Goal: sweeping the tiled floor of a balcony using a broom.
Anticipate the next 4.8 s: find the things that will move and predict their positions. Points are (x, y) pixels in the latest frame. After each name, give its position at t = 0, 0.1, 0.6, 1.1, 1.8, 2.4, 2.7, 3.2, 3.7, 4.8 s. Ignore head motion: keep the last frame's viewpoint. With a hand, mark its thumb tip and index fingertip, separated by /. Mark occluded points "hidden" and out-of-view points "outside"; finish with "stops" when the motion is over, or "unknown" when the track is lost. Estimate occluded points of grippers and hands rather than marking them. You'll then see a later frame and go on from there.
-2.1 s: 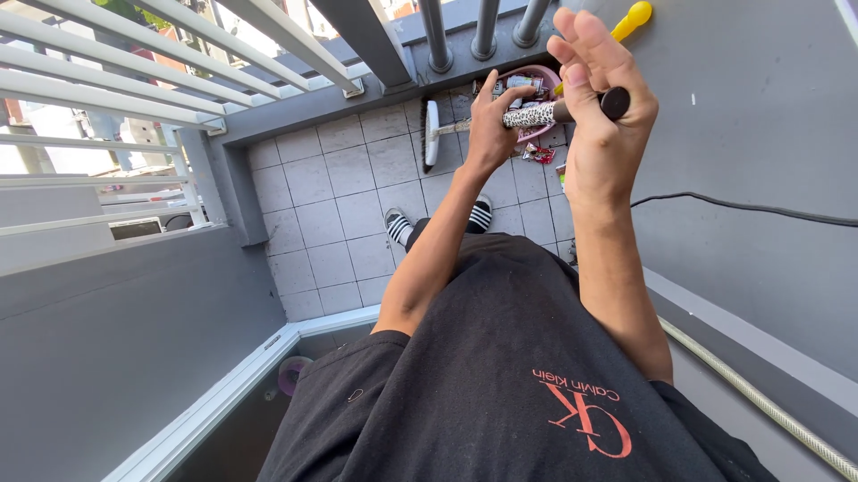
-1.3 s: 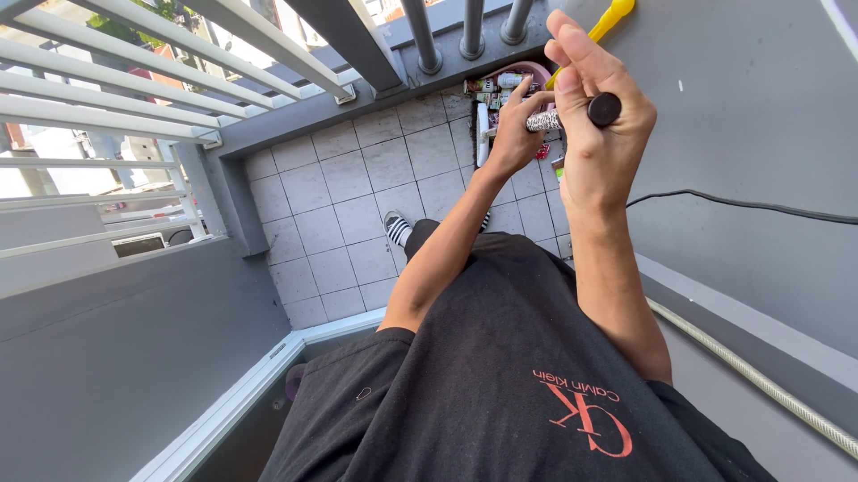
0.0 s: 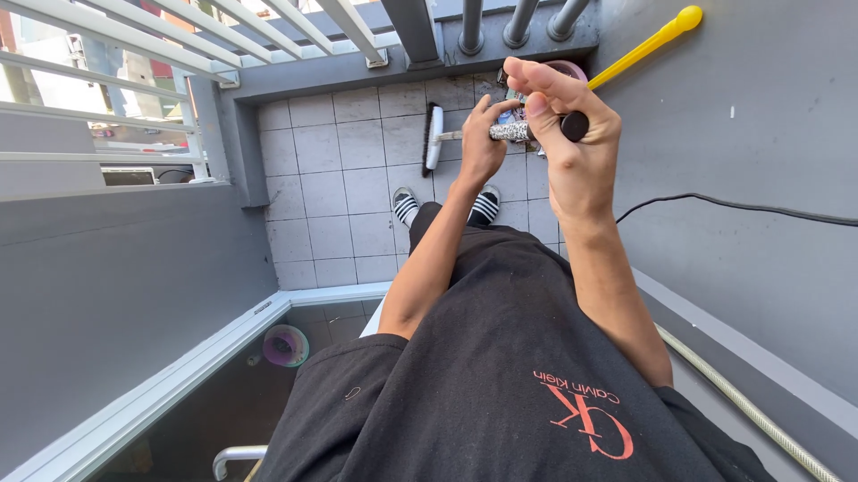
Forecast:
broom with white head and patterned handle: (500, 133) (500, 129) (422, 125) (344, 129) (280, 130) (260, 141) (245, 142) (224, 161) (221, 170) (191, 194)
left hand: (496, 137)/(514, 100) (505, 130)/(521, 96) (436, 132)/(448, 93) (375, 137)/(375, 100) (331, 133)/(328, 93) (317, 142)/(313, 107) (316, 141)/(308, 103) (283, 161)/(260, 112) (286, 146)/(259, 119) (260, 184)/(241, 152)
right hand: (529, 96)/(523, 66) (525, 96)/(522, 65) (435, 90)/(437, 42) (313, 98)/(300, 68) (215, 105)/(202, 83) (179, 121)/(162, 99) (147, 119)/(126, 96) (173, 150)/(119, 75) (152, 174)/(97, 122) (88, 184)/(71, 155)

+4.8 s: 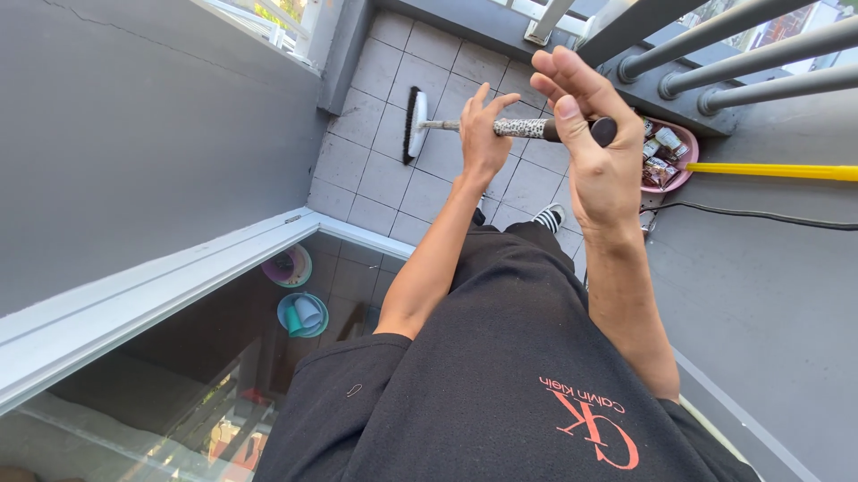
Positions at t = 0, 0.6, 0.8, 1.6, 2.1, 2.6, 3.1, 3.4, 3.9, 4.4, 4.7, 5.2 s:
broom with white head and patterned handle: (504, 127) (559, 123) (554, 114) (628, 126) (647, 131) (724, 155) (714, 158) (738, 167) (768, 170) (664, 143) (625, 130) (628, 124)
left hand: (503, 134)/(517, 95) (546, 130)/(577, 82) (542, 123)/(566, 71) (588, 135)/(629, 97) (599, 137)/(633, 105) (658, 157)/(705, 133) (653, 158)/(695, 131) (679, 162)/(717, 140) (704, 165)/(744, 143) (611, 144)/(651, 115) (592, 129)/(618, 104) (610, 128)/(630, 97)
right hand: (562, 99)/(560, 52) (632, 100)/(652, 55) (652, 89)/(673, 36) (749, 109)/(770, 66) (786, 117)/(799, 77) outside outside outside outside (812, 140)/(830, 103) (743, 115)/(756, 77) (710, 86)/(736, 41)

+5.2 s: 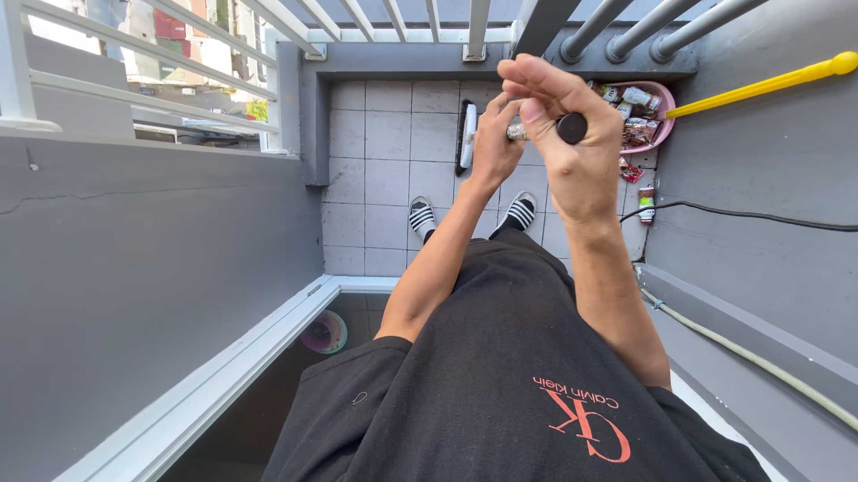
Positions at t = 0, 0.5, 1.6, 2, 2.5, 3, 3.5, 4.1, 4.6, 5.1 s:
broom with white head and patterned handle: (515, 133) (479, 135) (477, 133) (465, 130) (404, 142) (400, 143) (362, 151) (305, 173) (294, 172) (284, 177)
left hand: (525, 131)/(528, 100) (489, 136)/(500, 107) (484, 134)/(477, 77) (478, 134)/(473, 69) (417, 146)/(412, 89) (420, 150)/(416, 95) (389, 149)/(368, 91) (342, 171)/(312, 123) (345, 162)/(307, 112) (329, 169)/(297, 123)
right hand: (525, 100)/(524, 63) (500, 98)/(503, 50) (486, 117)/(486, 54) (470, 105)/(471, 50) (411, 115)/(403, 76) (387, 125)/(379, 85) (346, 129)/(332, 96) (271, 163)/(252, 142) (236, 162)/(221, 138) (246, 162)/(224, 141)

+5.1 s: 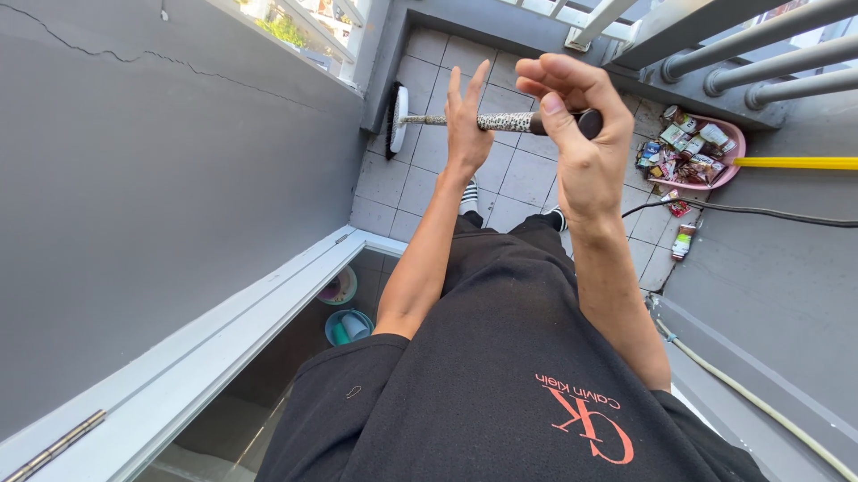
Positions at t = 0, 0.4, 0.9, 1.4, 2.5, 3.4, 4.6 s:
broom with white head and patterned handle: (488, 122) (509, 123) (547, 116) (566, 112) (776, 157) (834, 155) outside
left hand: (485, 124)/(486, 63) (508, 124)/(513, 69) (538, 121)/(564, 62) (545, 123)/(573, 69) (698, 160)/(758, 128) (743, 160)/(794, 126) (810, 169)/(855, 143)
right hand: (546, 97)/(544, 65) (551, 106)/(552, 71) (621, 87)/(634, 52) (651, 94)/(660, 64) outside outside outside

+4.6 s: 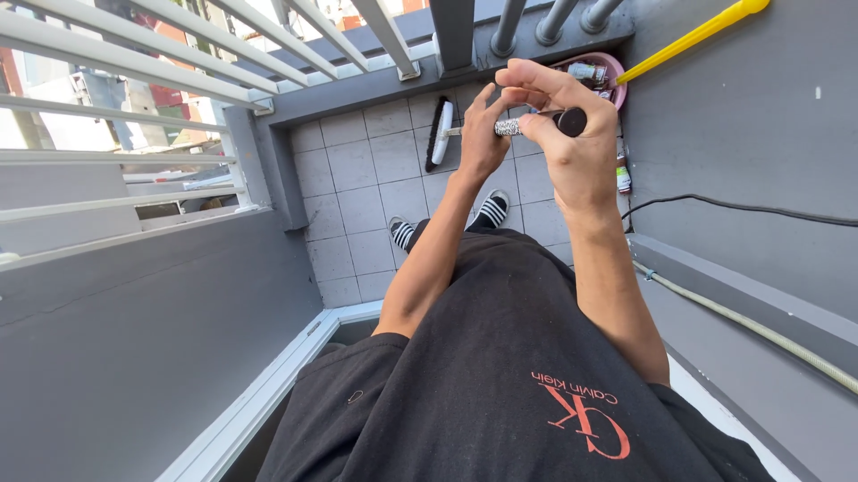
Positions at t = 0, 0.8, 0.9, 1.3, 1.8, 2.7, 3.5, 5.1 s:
broom with white head and patterned handle: (504, 127) (524, 128) (519, 133) (525, 145) (526, 135) (520, 128) (533, 135) (625, 122)
left hand: (506, 131)/(515, 96) (519, 132)/(539, 101) (514, 136)/(534, 106) (523, 147)/(541, 119) (523, 140)/(545, 117) (528, 135)/(542, 114) (528, 143)/(555, 127) (610, 130)/(628, 106)
right hand: (526, 124)/(514, 69) (574, 130)/(582, 67) (563, 138)/(570, 81) (556, 157)/(562, 105) (558, 148)/(578, 100) (538, 138)/(554, 102) (561, 147)/(586, 116) (705, 118)/(699, 57)

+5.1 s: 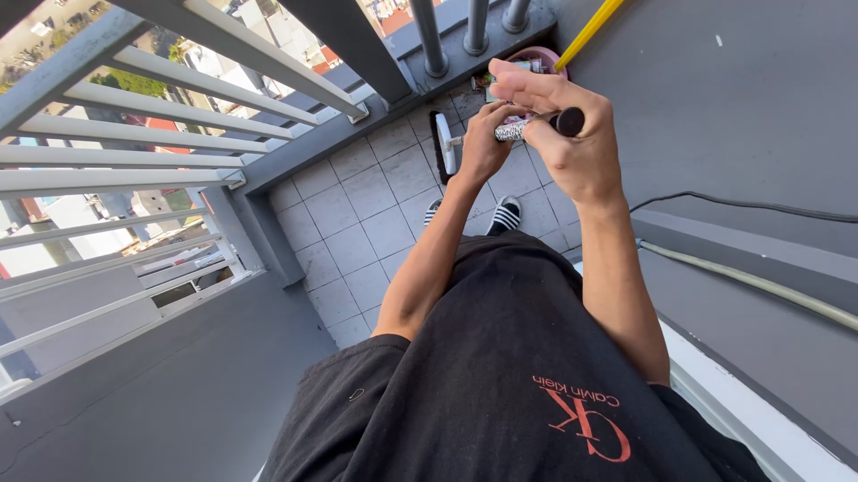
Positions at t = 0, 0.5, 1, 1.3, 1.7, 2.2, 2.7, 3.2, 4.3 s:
broom with white head and patterned handle: (504, 133) (566, 121) (584, 117) (610, 120) (621, 114) (643, 115) (639, 116) (597, 120) (594, 123)
left hand: (515, 134)/(522, 110) (570, 110)/(572, 82) (575, 119)/(586, 88) (607, 117)/(608, 105) (612, 115)/(622, 85) (633, 115)/(641, 92) (625, 120)/(641, 89) (583, 125)/(596, 97) (578, 127)/(594, 98)
right hand: (536, 126)/(504, 80) (600, 135)/(558, 103) (653, 110)/(633, 55) (670, 127)/(639, 92) (706, 108)/(704, 61) (717, 99)/(718, 97) (720, 93)/(726, 82) (676, 95)/(678, 61) (670, 99)/(677, 66)

